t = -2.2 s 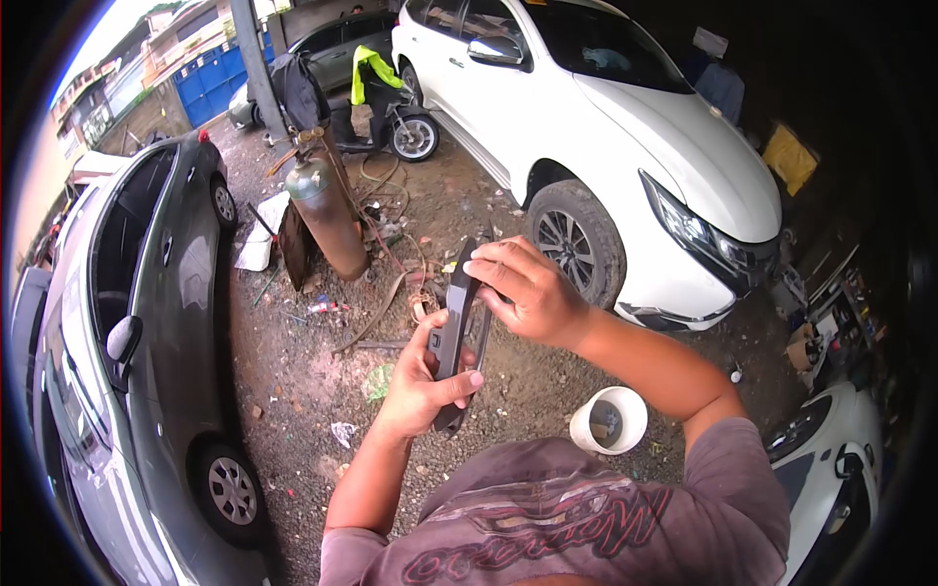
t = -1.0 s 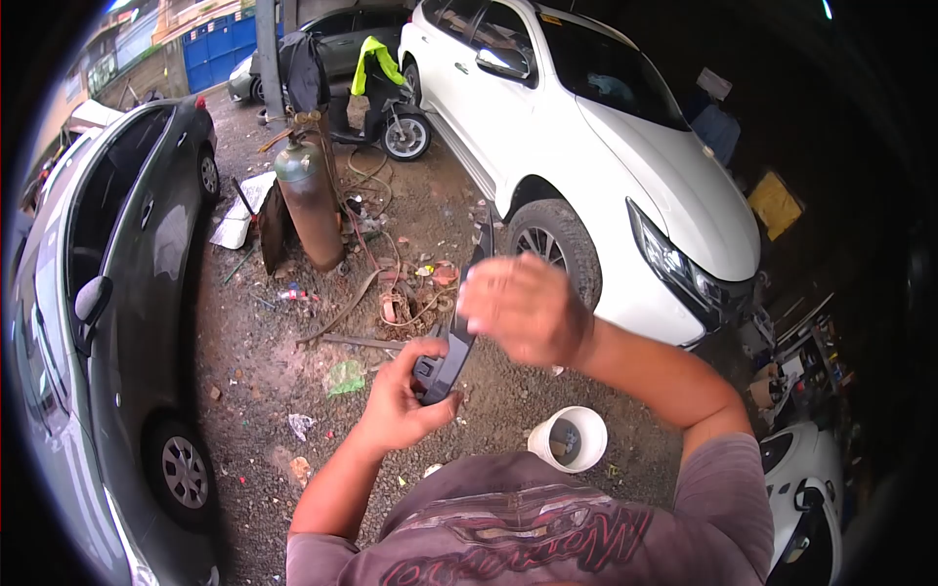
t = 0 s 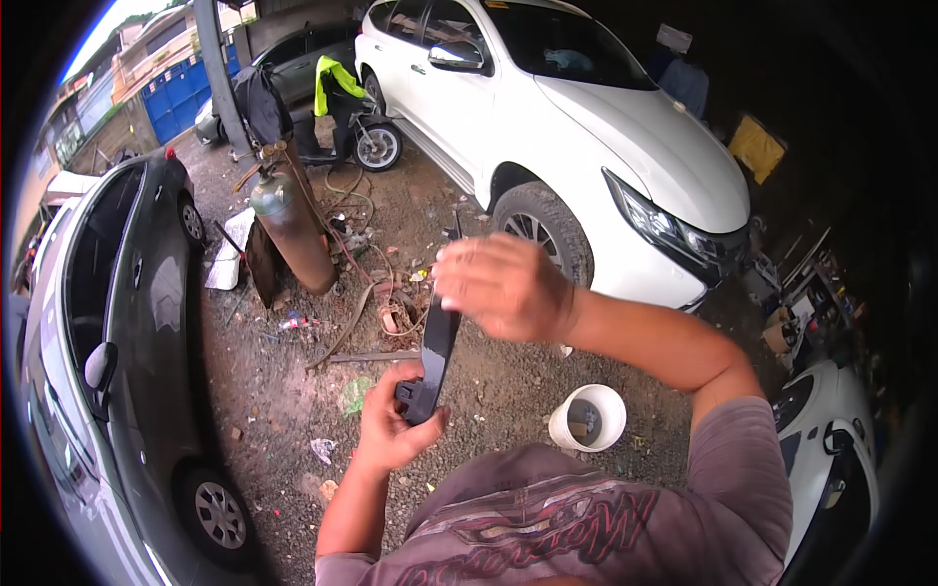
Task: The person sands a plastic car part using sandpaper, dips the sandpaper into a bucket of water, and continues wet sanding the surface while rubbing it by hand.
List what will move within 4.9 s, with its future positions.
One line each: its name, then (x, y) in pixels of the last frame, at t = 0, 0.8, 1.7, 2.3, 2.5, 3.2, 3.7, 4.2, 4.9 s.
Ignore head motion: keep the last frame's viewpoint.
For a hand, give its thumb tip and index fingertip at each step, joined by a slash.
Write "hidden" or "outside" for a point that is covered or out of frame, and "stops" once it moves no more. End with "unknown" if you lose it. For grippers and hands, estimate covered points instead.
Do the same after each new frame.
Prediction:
black plastic car trim with oval opening: (440, 331) (439, 339) (444, 339) (440, 332) (436, 337) (431, 333) (424, 336) (406, 327) (399, 328)
left hand: (446, 417)/(421, 376) (449, 417)/(423, 373) (450, 411)/(426, 360) (427, 371)/(374, 306) (428, 377)/(379, 306) (424, 375)/(378, 294) (419, 383)/(374, 302) (409, 387)/(366, 309) (406, 390)/(362, 309)
right hand: (456, 317)/(447, 311) (458, 329)/(451, 319) (456, 368)/(450, 360) (422, 361)/(406, 338) (415, 324)/(402, 301) (427, 305)/(414, 281) (427, 293)/(423, 275) (411, 312)/(405, 292) (405, 277)/(400, 267)

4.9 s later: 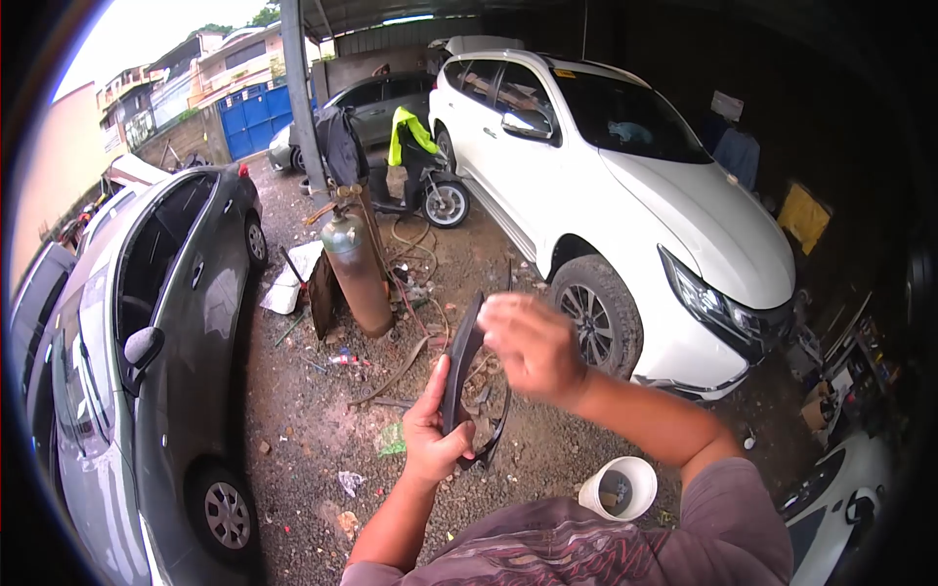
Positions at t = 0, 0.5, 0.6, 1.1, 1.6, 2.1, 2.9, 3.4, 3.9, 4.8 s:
black plastic car trim with oval opening: (472, 375) (476, 377) (481, 383) (482, 365) (480, 386) (490, 400) (495, 400) (497, 401) (468, 382) (493, 400)
folded gray sandpaper: hidden hidden hidden hidden (518, 311) (454, 349) (457, 394) (458, 383) (530, 349) (532, 366)
left hand: (469, 428)/(441, 355) (471, 427)/(441, 352) (469, 427)/(442, 352) (469, 416)/(433, 349) (402, 381)/(437, 355) (426, 378)/(453, 382) (442, 364)/(465, 372) (444, 375)/(467, 381) (443, 389)/(434, 359) (477, 419)/(455, 377)
right hand: (488, 332)/(485, 323) (481, 365)/(477, 348) (476, 378)/(470, 363) (471, 416)/(463, 402) (524, 319)/(519, 312) (468, 394)/(453, 372) (474, 422)/(460, 411) (473, 404)/(460, 392) (548, 334)/(530, 342) (524, 369)/(524, 343)

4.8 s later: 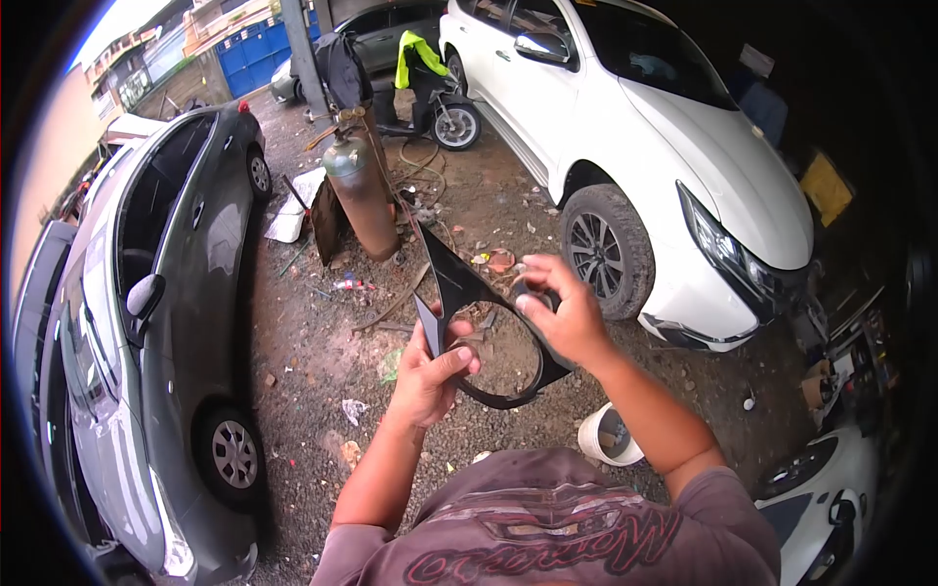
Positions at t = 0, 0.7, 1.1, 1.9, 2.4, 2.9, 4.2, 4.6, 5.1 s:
black plastic car trim with oval opening: (488, 330) (488, 350) (492, 351) (480, 345) (497, 353) (505, 357) (441, 318) (428, 295) (440, 306)
folded gray sandpaper: (533, 293) (485, 306) hidden hidden hidden (518, 224) (467, 297) (454, 296) (524, 180)
left hand: (468, 352)/(448, 303) (467, 390)/(465, 326) (466, 381)/(463, 320) (477, 388)/(474, 327) (475, 403)/(484, 340) (456, 410)/(460, 371) (410, 334)/(427, 311) (383, 312)/(404, 288) (388, 322)/(392, 290)
right hand: (525, 297)/(525, 266) (482, 345)/(469, 317) (483, 353)/(464, 338) (494, 328)/(476, 317) (496, 337)/(479, 324) (503, 265)/(490, 241) (455, 341)/(439, 288) (441, 349)/(425, 304) (520, 217)/(521, 167)

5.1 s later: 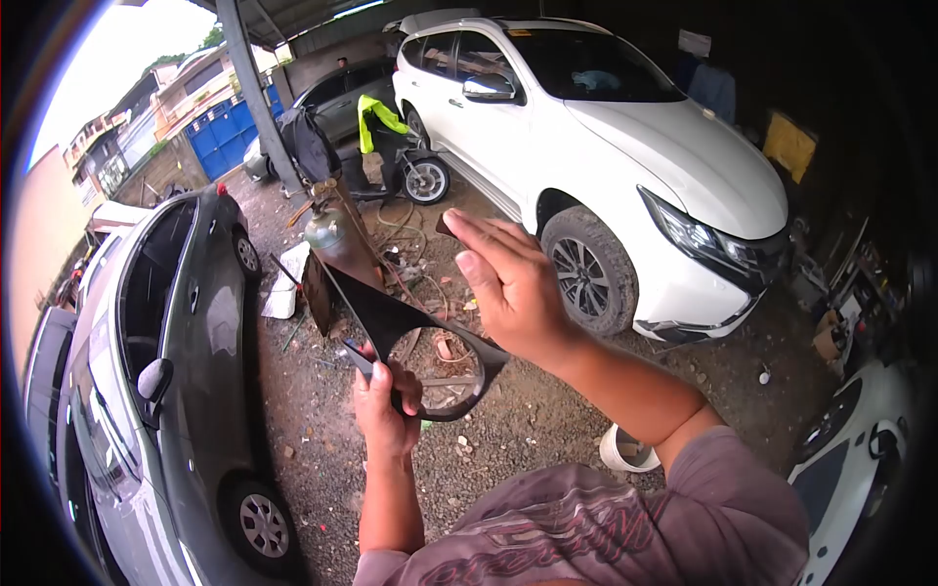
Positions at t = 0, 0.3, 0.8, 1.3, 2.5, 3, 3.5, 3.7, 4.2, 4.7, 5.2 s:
black plastic car trim with oval opening: (418, 346) (418, 356) (429, 366) (450, 366) (455, 364) (446, 359) (441, 349) (456, 361) (418, 343) (429, 333) (428, 323)
folded gray sandpaper: (453, 229) (417, 333) (405, 330) (393, 300) (394, 284) (408, 306) (425, 321) (430, 326) (442, 337) (464, 340) (446, 375)
left hand: (375, 366)/(376, 339) (400, 381)/(405, 334) (388, 374)/(412, 357) (392, 373)/(421, 356) (364, 361)/(397, 394) (374, 350)/(408, 386) (373, 342)/(413, 345) (378, 340)/(414, 339) (357, 342)/(381, 335) (392, 343)/(416, 327) (407, 326)/(415, 311)
right hand: (456, 258)/(449, 218) (426, 363)/(410, 311) (415, 390)/(397, 311) (397, 353)/(386, 276) (403, 349)/(385, 271) (416, 373)/(402, 284) (421, 402)/(401, 319) (400, 350)/(398, 273) (446, 384)/(433, 315) (464, 338)/(452, 343) (466, 398)/(451, 376)

